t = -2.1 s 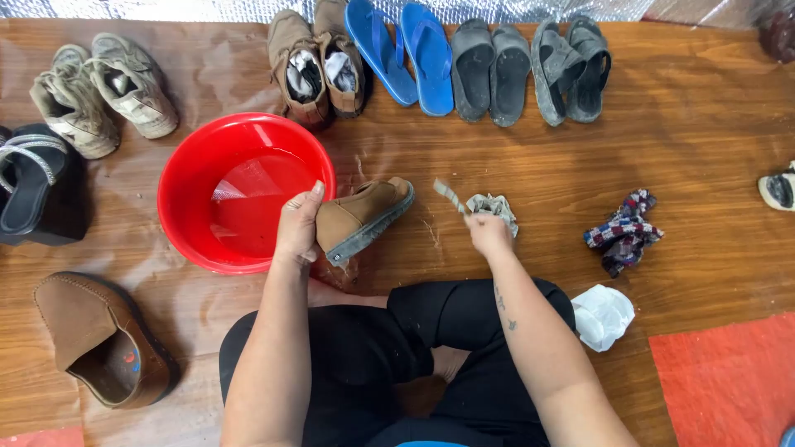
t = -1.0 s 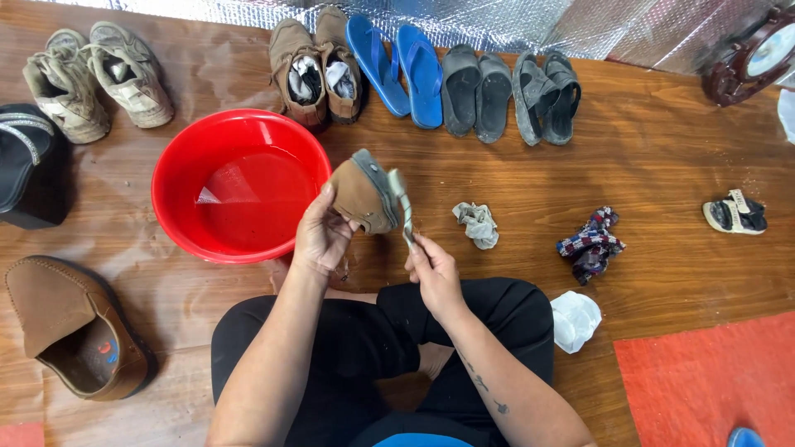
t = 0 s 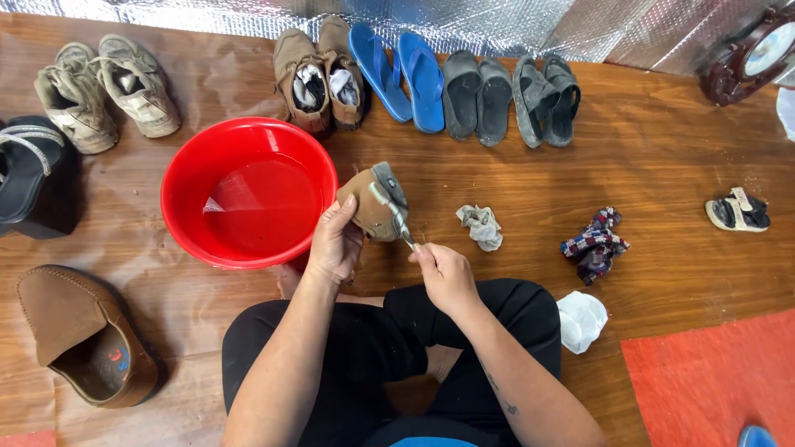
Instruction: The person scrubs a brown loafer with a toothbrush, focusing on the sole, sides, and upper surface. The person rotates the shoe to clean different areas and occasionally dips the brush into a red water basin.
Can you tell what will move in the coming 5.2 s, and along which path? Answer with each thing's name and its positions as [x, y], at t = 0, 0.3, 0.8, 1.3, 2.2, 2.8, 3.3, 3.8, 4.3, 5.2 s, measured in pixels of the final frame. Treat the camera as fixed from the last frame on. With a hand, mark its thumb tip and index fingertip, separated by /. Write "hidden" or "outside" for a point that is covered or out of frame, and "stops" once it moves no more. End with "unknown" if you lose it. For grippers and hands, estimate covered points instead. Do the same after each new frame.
brown loafer: [373, 202] [371, 201] [362, 195] [369, 197] [388, 202] [363, 187] [368, 185] [370, 188] [378, 189] [362, 184]
green and white toothbrush: [397, 219] [402, 222] [410, 229] [395, 209] [408, 202] [393, 195] [397, 190] [381, 185] [369, 206] [390, 200]
left hand: [352, 197]/[361, 191] [348, 195]/[359, 190] [344, 199]/[352, 193] [334, 205]/[349, 202] [366, 218]/[383, 208] [324, 192]/[351, 188] [352, 205]/[358, 199] [374, 217]/[371, 206] [392, 219]/[389, 203] [371, 206]/[366, 201]
right hand: [420, 244]/[411, 255] [421, 257]/[417, 229] [433, 266]/[424, 239] [422, 247]/[412, 221] [450, 241]/[419, 209] [419, 231]/[410, 203] [426, 229]/[414, 202] [427, 212]/[398, 193] [410, 215]/[394, 209] [416, 220]/[409, 214]

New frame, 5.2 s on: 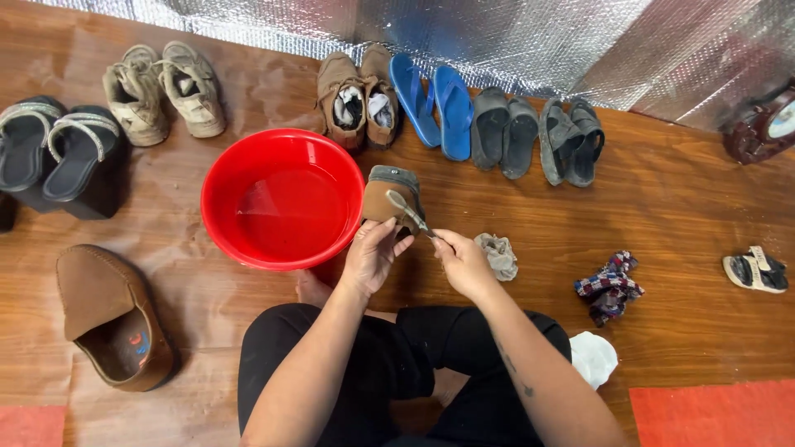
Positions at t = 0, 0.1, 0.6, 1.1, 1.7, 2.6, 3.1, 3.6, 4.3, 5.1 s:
brown loafer: [391, 199] [389, 198] [391, 200] [395, 209] [388, 215] [388, 205] [387, 204] [386, 204] [383, 202] [382, 210]
green and white toothbrush: [415, 217] [419, 215] [417, 228] [419, 228] [422, 238] [417, 232] [390, 234] [385, 248] [420, 242] [398, 234]
left hand: [397, 221]/[393, 216] [393, 223]/[387, 220] [382, 220]/[373, 225] [376, 225]/[374, 220] [361, 198]/[369, 205] [359, 203]/[372, 203] [362, 211]/[378, 207] [355, 213]/[378, 215] [345, 203]/[364, 215] [335, 196]/[355, 193]
right hand: [438, 239]/[431, 233] [440, 242]/[432, 234] [425, 249]/[419, 251] [428, 246]/[425, 253] [435, 252]/[432, 255] [413, 254]/[399, 262] [394, 258]/[386, 275] [394, 267]/[392, 283] [419, 265]/[404, 285] [409, 242]/[410, 261]

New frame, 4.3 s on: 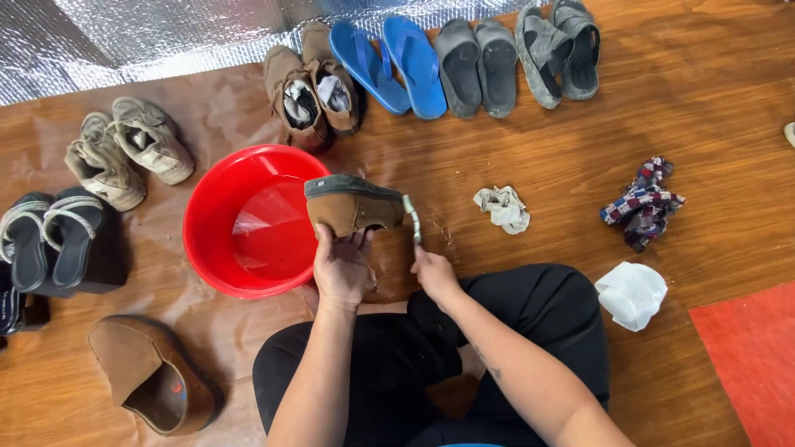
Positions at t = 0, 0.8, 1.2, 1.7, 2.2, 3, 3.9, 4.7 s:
brown loafer: [352, 204] [353, 211] [353, 212] [350, 210] [356, 214] [366, 216] [360, 212] [360, 208]
green and white toothbrush: [415, 225] [382, 228] [395, 220] [399, 245] [401, 246] [424, 247] [406, 234] [421, 228]
left hand: [311, 218]/[338, 222] [298, 215]/[320, 204] [291, 209]/[313, 202] [293, 206]/[319, 197] [303, 207]/[330, 204] [322, 206]/[349, 201] [316, 204]/[342, 200] [315, 210]/[338, 205]
right hand: [421, 249]/[411, 272] [394, 234]/[404, 251] [407, 223]/[430, 241] [412, 242]/[444, 247] [413, 238]/[451, 245] [436, 247]/[468, 257] [419, 230]/[450, 242] [424, 250]/[416, 267]

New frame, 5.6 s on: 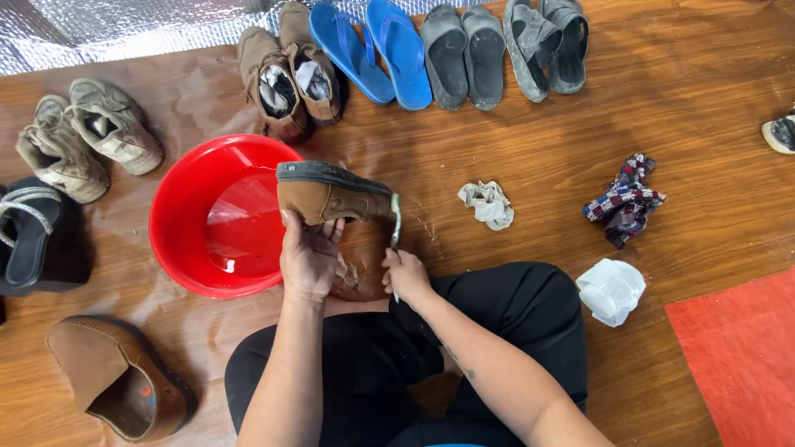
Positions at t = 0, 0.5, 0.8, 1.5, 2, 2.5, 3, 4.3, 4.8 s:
green and white toothbrush: [396, 233] [395, 225] [380, 229] [355, 237] [395, 221] [398, 226] [388, 214] [362, 232] [374, 230]
left hand: [280, 211]/[307, 203] [279, 211]/[303, 204] [279, 215]/[304, 209] [282, 218]/[319, 213] [275, 224]/[313, 215] [277, 224]/[309, 212] [279, 224]/[313, 217] [280, 224]/[310, 215] [277, 226]/[306, 219]
right hand: [389, 251]/[381, 265] [395, 247]/[389, 263] [380, 255]/[379, 269] [366, 272]/[363, 243] [398, 247]/[398, 230] [397, 244]/[396, 235] [387, 240]/[385, 234] [364, 261]/[372, 267] [374, 260]/[380, 272]

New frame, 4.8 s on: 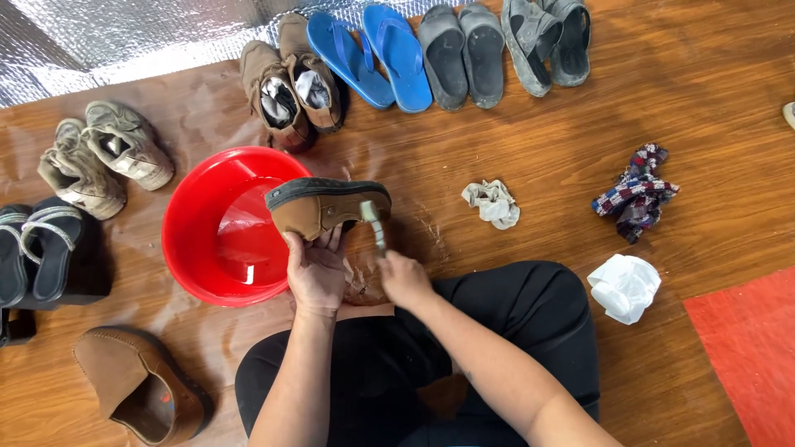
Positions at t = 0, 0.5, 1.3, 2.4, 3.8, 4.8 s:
green and white toothbrush: [378, 232] [376, 228] [357, 218] [349, 212] [409, 216] [391, 221]
left hand: [280, 233]/[308, 225] [281, 234]/[309, 219] [279, 231]/[314, 225] [271, 221]/[296, 210] [283, 230]/[308, 214] [278, 230]/[306, 220]
right hand: [379, 262]/[385, 274] [382, 253]/[388, 270] [365, 243]/[377, 258] [357, 238]/[360, 259] [398, 237]/[393, 257] [390, 246]/[394, 264]

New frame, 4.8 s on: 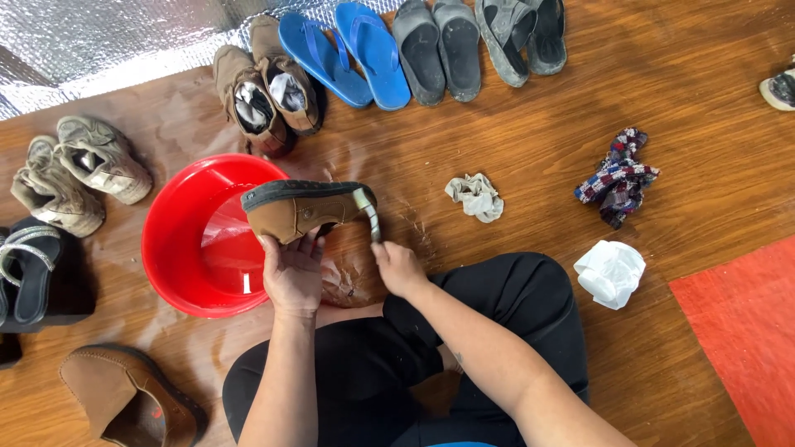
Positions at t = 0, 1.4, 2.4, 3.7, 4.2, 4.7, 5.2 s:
brown loafer: [306, 207] [306, 210] [307, 206] [316, 207] [309, 206] [314, 233] [326, 252]
green and white toothbrush: [374, 220] [366, 224] [328, 231] [326, 215] [382, 224] [397, 212] [375, 241]
left hand: [257, 237]/[285, 225] [258, 237]/[287, 225] [263, 235]/[291, 222] [275, 234]/[300, 221] [268, 234]/[295, 223] [271, 250]/[296, 253] [268, 264]/[293, 267]
right hand: [374, 245]/[380, 263] [370, 248]/[380, 266] [335, 258]/[353, 278] [335, 243]/[347, 257] [382, 244]/[387, 255] [407, 239]/[401, 241] [395, 257]/[395, 255]

